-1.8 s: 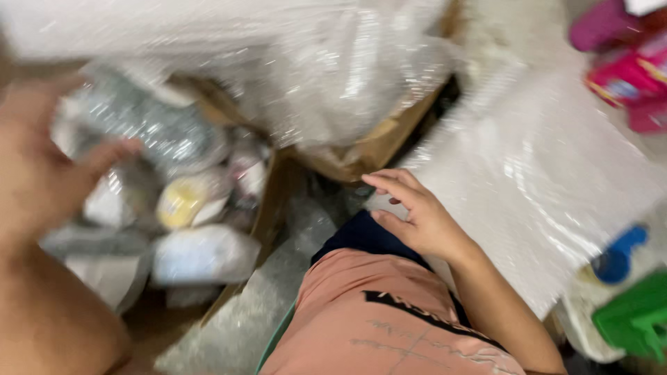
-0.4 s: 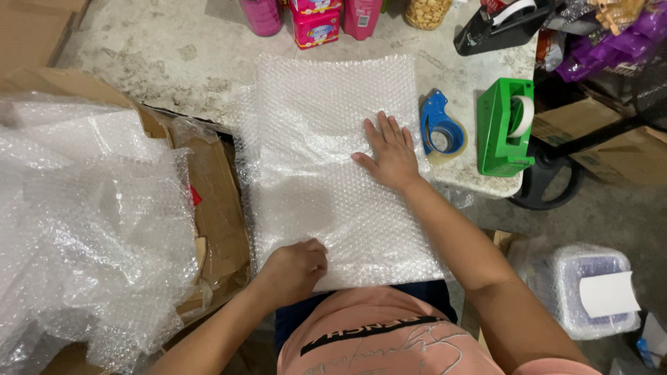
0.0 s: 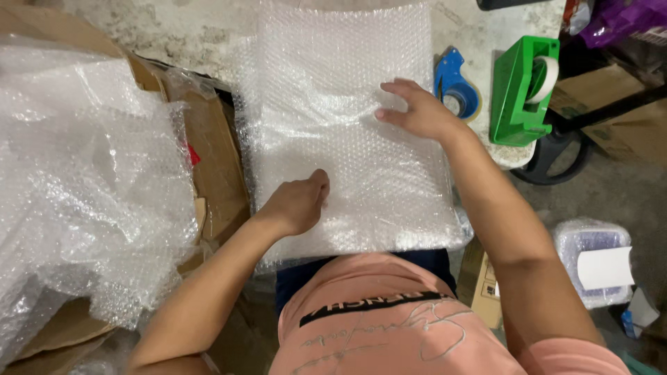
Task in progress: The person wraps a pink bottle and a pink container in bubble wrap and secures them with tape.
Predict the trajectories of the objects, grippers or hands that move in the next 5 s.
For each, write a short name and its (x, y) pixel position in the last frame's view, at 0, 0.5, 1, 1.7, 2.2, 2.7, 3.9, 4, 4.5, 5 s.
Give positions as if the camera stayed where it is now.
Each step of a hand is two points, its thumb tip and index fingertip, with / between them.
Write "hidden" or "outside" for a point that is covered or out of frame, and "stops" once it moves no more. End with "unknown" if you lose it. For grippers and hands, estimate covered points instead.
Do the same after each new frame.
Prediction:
bubble wrap sheet: (349, 130) (350, 139) (348, 149) (339, 144) (344, 144) outside (345, 149) (346, 150) (350, 146) (350, 146)
left hand: (321, 201)/(318, 197) (327, 173)/(322, 170) (309, 32)/(305, 17) (323, 76)/(291, 40) (352, 108)/(356, 108) outside (294, 149)/(274, 128) (299, 147)/(271, 119) (362, 99)/(346, 66) (366, 95)/(349, 65)
right hand: (377, 115)/(384, 86) (351, 251)/(345, 246) (355, 213)/(345, 207) (371, 84)/(398, 56) (370, 152)/(359, 147) (406, 101)/(379, 105) (394, 123)/(397, 109) (402, 134)/(417, 114) (409, 53)/(429, 25) outside

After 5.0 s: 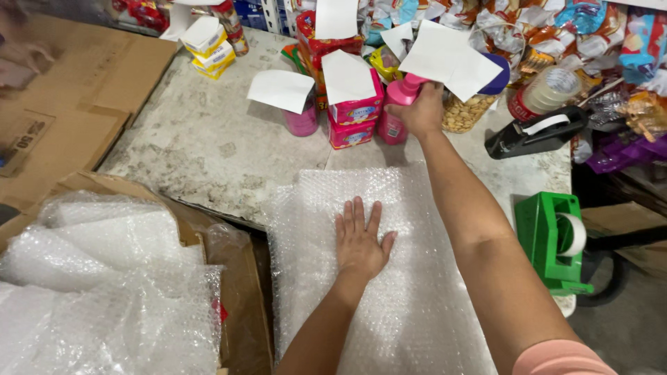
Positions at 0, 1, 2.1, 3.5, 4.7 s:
pink pump shampoo bottle: (398, 108) outside (485, 349) outside (579, 351)
blue handheld tape dispenser: (484, 241) (484, 241) (484, 241) (484, 241) (522, 209)
white paper label: (436, 50) hidden (577, 321) (597, 316) (597, 316)
left hand: (393, 232)/(375, 202) outside/(467, 352) outside/(476, 320) outside/(485, 308) (548, 318)/(558, 264)
right hand: (388, 109)/(418, 81) outside/(558, 368) (570, 290)/(574, 292) (540, 356)/(528, 307) (543, 218)/(523, 220)

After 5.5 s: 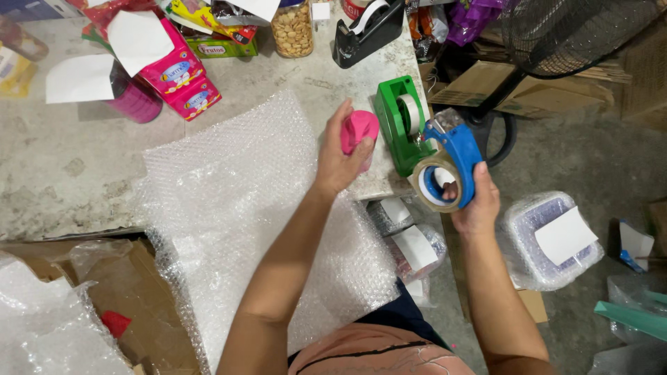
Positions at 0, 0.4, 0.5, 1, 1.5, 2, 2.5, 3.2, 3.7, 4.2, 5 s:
pink pump shampoo bottle: (360, 135) (360, 129) (357, 130) (354, 146) (354, 146) (354, 146) (351, 153) (357, 155) (358, 151) (357, 139) (353, 145)
blue handheld tape dispenser: (448, 161) (431, 171) (429, 173) (436, 218) (418, 209) (401, 160) (392, 163) (416, 176) (388, 157) (386, 169) (415, 213)
left hand: (370, 139)/(350, 104) (355, 130)/(353, 109) (357, 138)/(337, 114) (390, 185)/(403, 189) (373, 156)/(374, 163) (313, 100)/(313, 102) (367, 116)/(350, 104) (373, 115)/(343, 90) (380, 121)/(335, 93) (379, 134)/(345, 119) (365, 172)/(375, 174)
right hand: (486, 167)/(462, 169) (466, 175)/(444, 183) (467, 177)/(444, 186) (468, 244)/(460, 215) (439, 235)/(441, 220) (420, 167)/(419, 169) (414, 172)/(406, 174) (423, 178)/(435, 182) (380, 161)/(421, 159) (379, 173)/(411, 164) (433, 225)/(436, 223)

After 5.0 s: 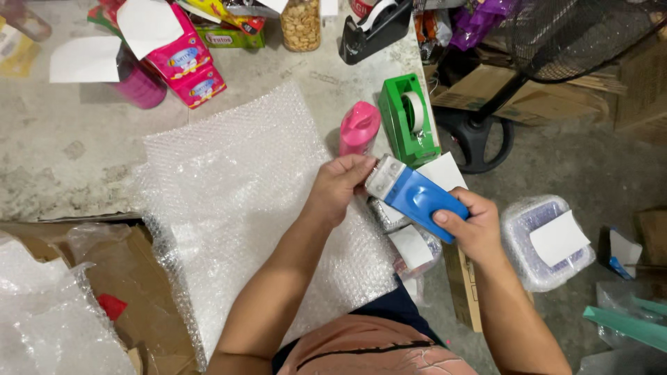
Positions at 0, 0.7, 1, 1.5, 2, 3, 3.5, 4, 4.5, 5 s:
pink pump shampoo bottle: (357, 130) (357, 130) (356, 121) (357, 120) (364, 121) (274, 207) stops
blue handheld tape dispenser: (417, 198) (405, 162) (395, 169) (408, 179) (405, 191) (342, 117) stops
bubble wrap sheet: (261, 214) (261, 214) (261, 214) (261, 214) (261, 214) (261, 214) (261, 214) (259, 224) (262, 228) (268, 199)
left hand: (369, 157)/(379, 159) (341, 119)/(319, 119) (380, 119)/(342, 101) (380, 116)/(354, 101) (385, 128)/(349, 98) (235, 212)/(233, 212) (291, 341)/(281, 311) (283, 319)/(282, 312) (236, 266)/(236, 260) (246, 183)/(232, 193)
right hand: (434, 212)/(437, 211) (424, 164)/(415, 170) (412, 169)/(402, 175) (415, 176)/(426, 189) (396, 195)/(426, 189) (293, 189)/(288, 148) (296, 223)/(267, 181) (322, 154)/(316, 137) (326, 233)/(312, 220) (275, 174)/(291, 171)

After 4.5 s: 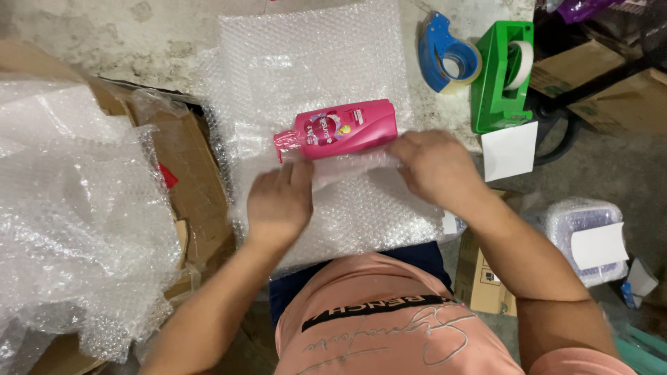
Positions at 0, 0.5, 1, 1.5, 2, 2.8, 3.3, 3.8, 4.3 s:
pink pump shampoo bottle: (340, 129) (340, 129) (340, 129) (341, 132) (333, 131) (316, 77) (330, 51) (332, 92) (377, 124)
bubble wrap sheet: (333, 146) (334, 120) (331, 124) (336, 125) (329, 121) (318, 70) (316, 52) (325, 93) (372, 121)
left hand: (308, 173)/(308, 167) (327, 95)/(305, 101) (300, 105)/(280, 100) (333, 170)/(334, 105) (325, 159)/(324, 95) (316, 40)/(309, 43) (318, 76)/(335, 74) (308, 57)/(325, 62) (361, 161)/(362, 108)
right hand: (400, 171)/(391, 154) (359, 94)/(374, 98) (359, 95)/(369, 93) (396, 88)/(400, 74) (319, 118)/(336, 96) (314, 32)/(320, 24) (332, 5)/(344, 16) (361, 60)/(350, 43) (430, 107)/(417, 105)

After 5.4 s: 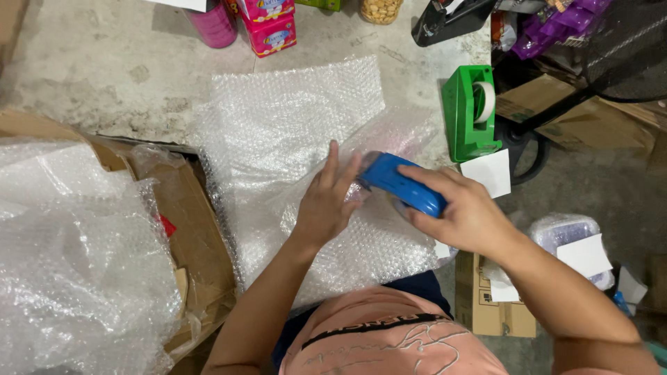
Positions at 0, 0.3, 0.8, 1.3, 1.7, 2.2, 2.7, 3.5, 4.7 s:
pink pump shampoo bottle: (377, 154) (373, 162) (372, 164) (381, 170) (387, 173) (425, 203) (436, 232) (408, 225) (406, 203)
blue handheld tape dispenser: (401, 185) (410, 199) (464, 192) (458, 113) (423, 97) (431, 121) (431, 121) (431, 121) (477, 163)
bubble wrap sheet: (365, 167) (360, 172) (366, 168) (374, 176) (380, 178) (441, 207) (444, 242) (412, 225) (409, 205)
left hand: (361, 203)/(354, 158) (362, 206)/(369, 171) (371, 198)/(364, 161) (381, 180)/(357, 145) (394, 194)/(360, 154) (428, 264)/(368, 177) (423, 332)/(413, 230) (430, 254)/(425, 209) (427, 196)/(366, 137)
right hand: (411, 215)/(406, 168) (420, 225)/(405, 178) (460, 223)/(450, 190) (458, 121)/(460, 101) (431, 116)/(425, 93) (448, 190)/(414, 169) (500, 279)/(468, 210) (478, 143)/(488, 120) (483, 168)/(474, 113)

